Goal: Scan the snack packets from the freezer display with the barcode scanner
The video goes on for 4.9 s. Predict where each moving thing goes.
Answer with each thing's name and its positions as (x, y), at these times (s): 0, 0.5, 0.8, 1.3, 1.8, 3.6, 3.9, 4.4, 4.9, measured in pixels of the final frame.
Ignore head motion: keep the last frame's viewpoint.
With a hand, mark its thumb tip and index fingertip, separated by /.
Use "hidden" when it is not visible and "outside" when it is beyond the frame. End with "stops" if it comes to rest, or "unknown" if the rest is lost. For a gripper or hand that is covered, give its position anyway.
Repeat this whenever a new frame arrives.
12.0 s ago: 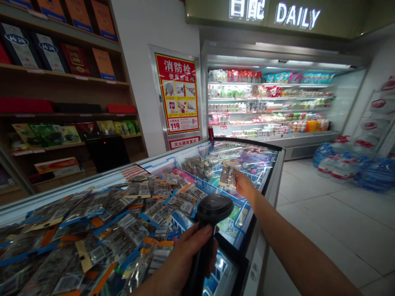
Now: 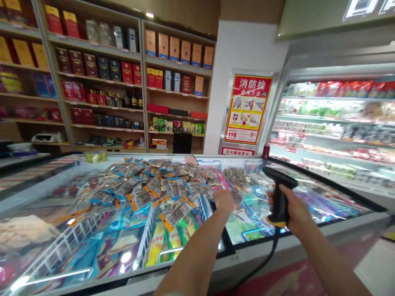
black and yellow barcode scanner: (280, 196) (255, 148) (264, 104) (210, 175) (245, 173) (257, 186) (244, 186) (177, 169) (162, 176)
clear snack packet with orange edges: (233, 196) (194, 168) (171, 169) (175, 164) (213, 161) hidden hidden (241, 185) (241, 185)
orange-edged snack packet with barcode label: (177, 213) (177, 213) (177, 213) (177, 213) (177, 213) (177, 213) (177, 213) (177, 213) (149, 245)
left hand: (236, 201)/(231, 192) (191, 178)/(191, 179) (168, 176)/(169, 176) (171, 171)/(173, 171) (209, 168)/(211, 169) (242, 187)/(241, 186) (232, 176)/(234, 184) (178, 159)/(185, 166) (159, 165)/(172, 170)
right hand: (278, 187)/(274, 188) (245, 154)/(246, 154) (253, 112)/(260, 108) (207, 171)/(204, 173) (244, 167)/(242, 166) (260, 181)/(254, 180) (245, 179)/(242, 180) (214, 169)/(214, 175) (159, 248)/(158, 228)

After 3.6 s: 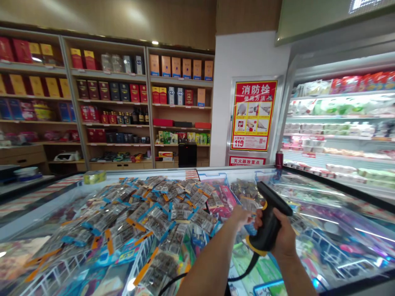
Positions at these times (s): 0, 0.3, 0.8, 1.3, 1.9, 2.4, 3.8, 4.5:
black and yellow barcode scanner: (269, 218) (252, 216) (162, 198) (144, 208) (156, 219) (153, 222) hidden (202, 208)
orange-edged snack packet with barcode label: (162, 273) (162, 273) (162, 273) outside (180, 229) hidden hidden hidden
pile of blue and orange snack packets: (142, 212) (142, 212) (142, 212) (142, 212) (142, 212) (141, 215) (180, 221) (197, 221)
left hand: (251, 212)/(249, 210) (235, 201)/(239, 210) (163, 185)/(173, 193) (139, 194)/(157, 198) (157, 203)/(169, 210) (156, 211)/(164, 219) (146, 189)/(150, 188) (180, 183)/(176, 178)
right hand: (272, 210)/(263, 208) (251, 206)/(248, 206) (214, 189)/(215, 196) outside/(133, 284) (189, 217)/(185, 216) (197, 210)/(201, 209) unknown

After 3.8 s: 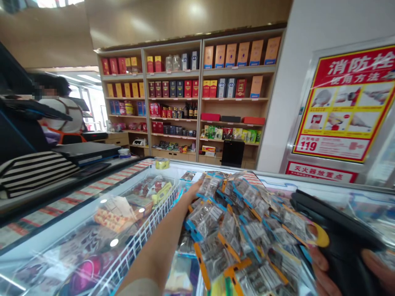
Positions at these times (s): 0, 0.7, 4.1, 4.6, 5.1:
black and yellow barcode scanner: hidden (359, 264) hidden (282, 233) (308, 212)
pile of blue and orange snack packets: (244, 230) (274, 243) (342, 189) (341, 210) outside
small orange-edged snack packet: hidden hidden (228, 213) (228, 213) (215, 209)
left hand: (211, 185)/(211, 183) (249, 187)/(242, 179) (229, 202)/(226, 185) (264, 254)/(257, 224) (243, 212)/(232, 201)

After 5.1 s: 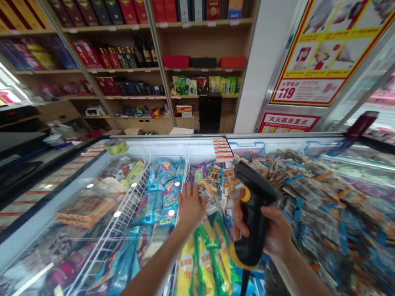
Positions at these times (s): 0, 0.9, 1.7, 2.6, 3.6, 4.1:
black and yellow barcode scanner: (253, 214) outside outside (206, 244) outside (206, 283)
small orange-edged snack packet: (175, 198) (138, 203) (132, 194) (146, 188) (148, 194) (143, 194)
left hand: (204, 194)/(195, 182) (133, 212)/(131, 203) (123, 206)/(121, 193) (149, 205)/(142, 188) (147, 213)/(144, 193) (143, 211)/(142, 191)
right hand: (259, 205)/(237, 198) (163, 281)/(168, 284) (157, 293)/outside (200, 238)/(198, 231) (174, 272)/(175, 281) (195, 253)/(193, 262)

